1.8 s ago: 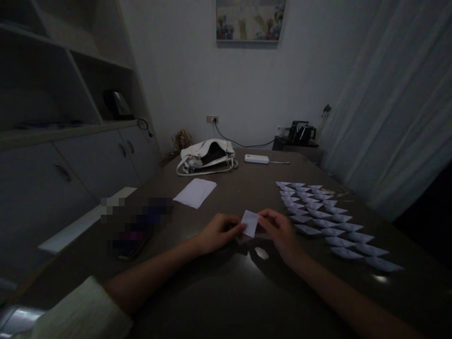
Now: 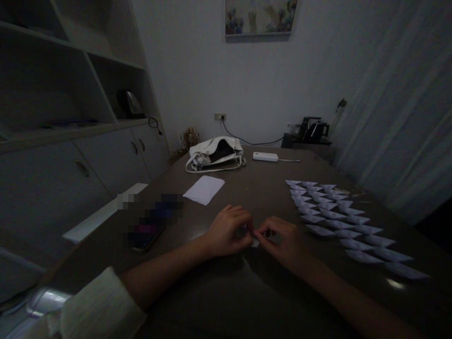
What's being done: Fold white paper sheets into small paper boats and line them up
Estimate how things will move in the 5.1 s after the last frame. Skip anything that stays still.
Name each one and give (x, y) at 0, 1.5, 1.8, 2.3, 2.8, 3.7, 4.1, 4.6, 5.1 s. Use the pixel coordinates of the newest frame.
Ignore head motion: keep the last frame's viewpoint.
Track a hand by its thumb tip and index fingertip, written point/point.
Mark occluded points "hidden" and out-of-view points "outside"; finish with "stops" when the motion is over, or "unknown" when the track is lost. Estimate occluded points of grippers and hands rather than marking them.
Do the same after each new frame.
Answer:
folded white paper: (255, 241) (255, 240) (255, 240) (254, 239) (258, 228) (257, 222) (255, 235) (254, 240) (255, 241)
left hand: (249, 233)/(251, 231) (246, 229)/(246, 228) (248, 230)/(248, 229) (246, 229)/(246, 226) (258, 239)/(259, 222) (252, 220)/(257, 217) (252, 225)/(249, 224) (247, 231)/(243, 226) (249, 234)/(257, 237)
right hand: (257, 232)/(260, 239) (266, 235)/(271, 243) (265, 234)/(270, 242) (263, 234)/(269, 241) (262, 220)/(267, 226) (263, 219)/(257, 212) (259, 230)/(253, 226) (261, 236)/(255, 234) (261, 236)/(254, 233)

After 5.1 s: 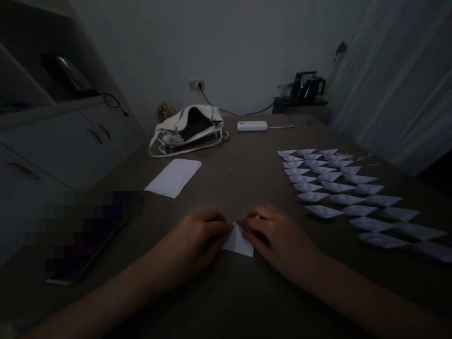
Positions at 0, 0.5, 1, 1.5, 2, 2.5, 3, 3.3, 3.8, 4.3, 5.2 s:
folded white paper: (237, 241) (239, 243) (239, 243) (242, 243) (247, 250) (243, 251) stops
left hand: (227, 236)/(239, 236) (227, 238)/(238, 239) (228, 237)/(238, 239) (227, 239)/(240, 241) (234, 249)/(244, 250) (233, 249)/(247, 251) (235, 250)/(248, 251) (235, 249)/(247, 251) (233, 248)/(245, 253) (231, 249)/(245, 253) (234, 246)/(244, 236)
right hand: (245, 232)/(237, 228) (245, 232)/(238, 231) (245, 231)/(237, 229) (248, 230)/(250, 223) (252, 232)/(252, 232) (252, 246)/(251, 251) (252, 244)/(251, 250) (252, 242)/(252, 250) (251, 251)/(247, 257) stops

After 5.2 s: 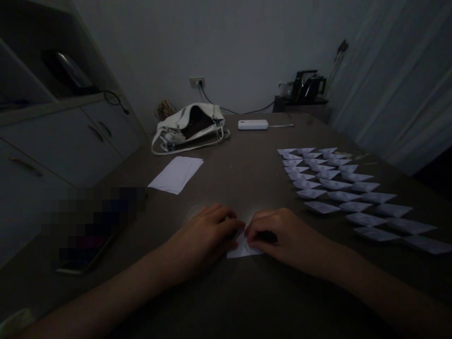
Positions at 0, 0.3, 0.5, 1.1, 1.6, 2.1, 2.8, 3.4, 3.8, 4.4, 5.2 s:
left hand: (236, 239)/(245, 230) (235, 240)/(244, 229) (235, 240)/(245, 227) (236, 240)/(247, 231) (235, 239)/(247, 232) (234, 240)/(242, 236) (237, 239)/(244, 233) (235, 240)/(240, 235) (234, 242)/(244, 229) (244, 263)/(244, 234) (243, 262)/(239, 247)
right hand: (253, 243)/(249, 247) (253, 243)/(249, 247) (253, 242)/(249, 247) (252, 243)/(248, 248) (253, 242)/(248, 248) (252, 228)/(245, 231) (255, 233)/(258, 230) (253, 242)/(249, 246) (259, 248)/(256, 256) (254, 256)/(249, 251) (254, 251)/(250, 251)

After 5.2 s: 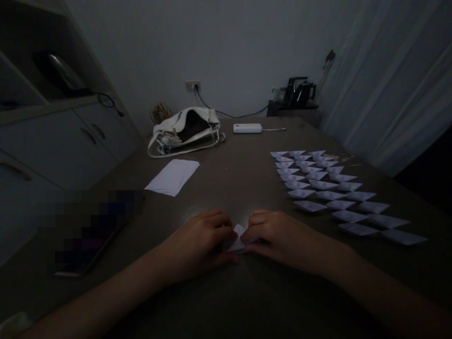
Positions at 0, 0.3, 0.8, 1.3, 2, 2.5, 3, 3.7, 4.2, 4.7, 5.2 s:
folded white paper: (239, 238) (239, 240) (241, 243) (242, 238) (242, 231) (247, 234) (242, 233) (238, 236) (239, 232) (239, 231) (240, 223)
left hand: (238, 258)/(234, 245) (235, 240)/(237, 243) (233, 236)/(237, 239) (235, 239)/(235, 232) (236, 232)/(238, 229) (238, 242)/(249, 223) (236, 234)/(243, 224) (232, 243)/(237, 245) (231, 235)/(236, 231) (235, 243)/(236, 237) (231, 227)/(235, 224)
right hand: (248, 248)/(245, 248) (245, 241)/(244, 245) (247, 235)/(247, 233) (252, 238)/(247, 228) (243, 227)/(245, 211) (242, 227)/(244, 213) (240, 230)/(240, 212) (247, 242)/(245, 245) (245, 233)/(243, 227) (247, 231)/(245, 234) (242, 221)/(241, 220)

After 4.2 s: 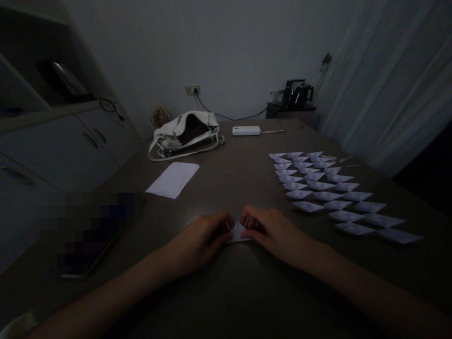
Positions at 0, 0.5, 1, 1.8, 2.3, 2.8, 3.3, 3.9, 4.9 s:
folded white paper: (238, 233) (238, 232) (239, 224) (237, 235) (240, 230) (238, 238) (233, 241) (234, 235) (243, 234)
left hand: (230, 236)/(235, 232) (234, 244)/(235, 238) (230, 228)/(235, 225) (237, 230)/(233, 245) (236, 228)/(233, 249) (239, 237)/(234, 256) (242, 232)/(249, 242) (244, 238)/(246, 231) (239, 243)/(248, 222)
right hand: (244, 234)/(242, 228) (246, 232)/(244, 235) (241, 222)/(240, 222) (236, 223)/(240, 231) (242, 211)/(246, 225) (237, 225)/(239, 232) (241, 220)/(240, 221) (236, 228)/(242, 213) (239, 229)/(242, 205)

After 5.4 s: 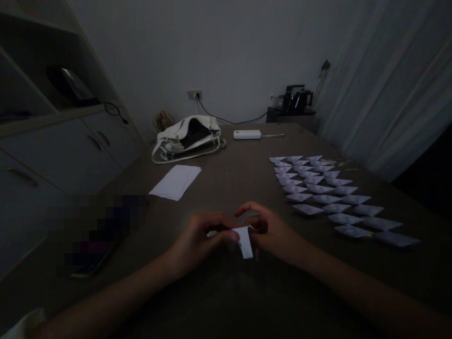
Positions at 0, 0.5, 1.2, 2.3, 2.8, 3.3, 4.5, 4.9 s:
folded white paper: (244, 239) (240, 227) (236, 227) (235, 230) (238, 232) (241, 238) (237, 224) (236, 227)
left hand: (241, 234)/(241, 234) (237, 229)/(237, 225) (234, 233)/(240, 224) (223, 223)/(234, 224) (225, 229)/(239, 225) (233, 239)/(248, 231) (237, 223)/(235, 228) (237, 225)/(234, 232)
right hand: (238, 237)/(236, 219) (242, 220)/(240, 210) (243, 230)/(245, 213) (246, 234)/(246, 220) (247, 230)/(242, 225) (247, 229)/(244, 228) (242, 223)/(241, 214) (240, 225)/(235, 228)

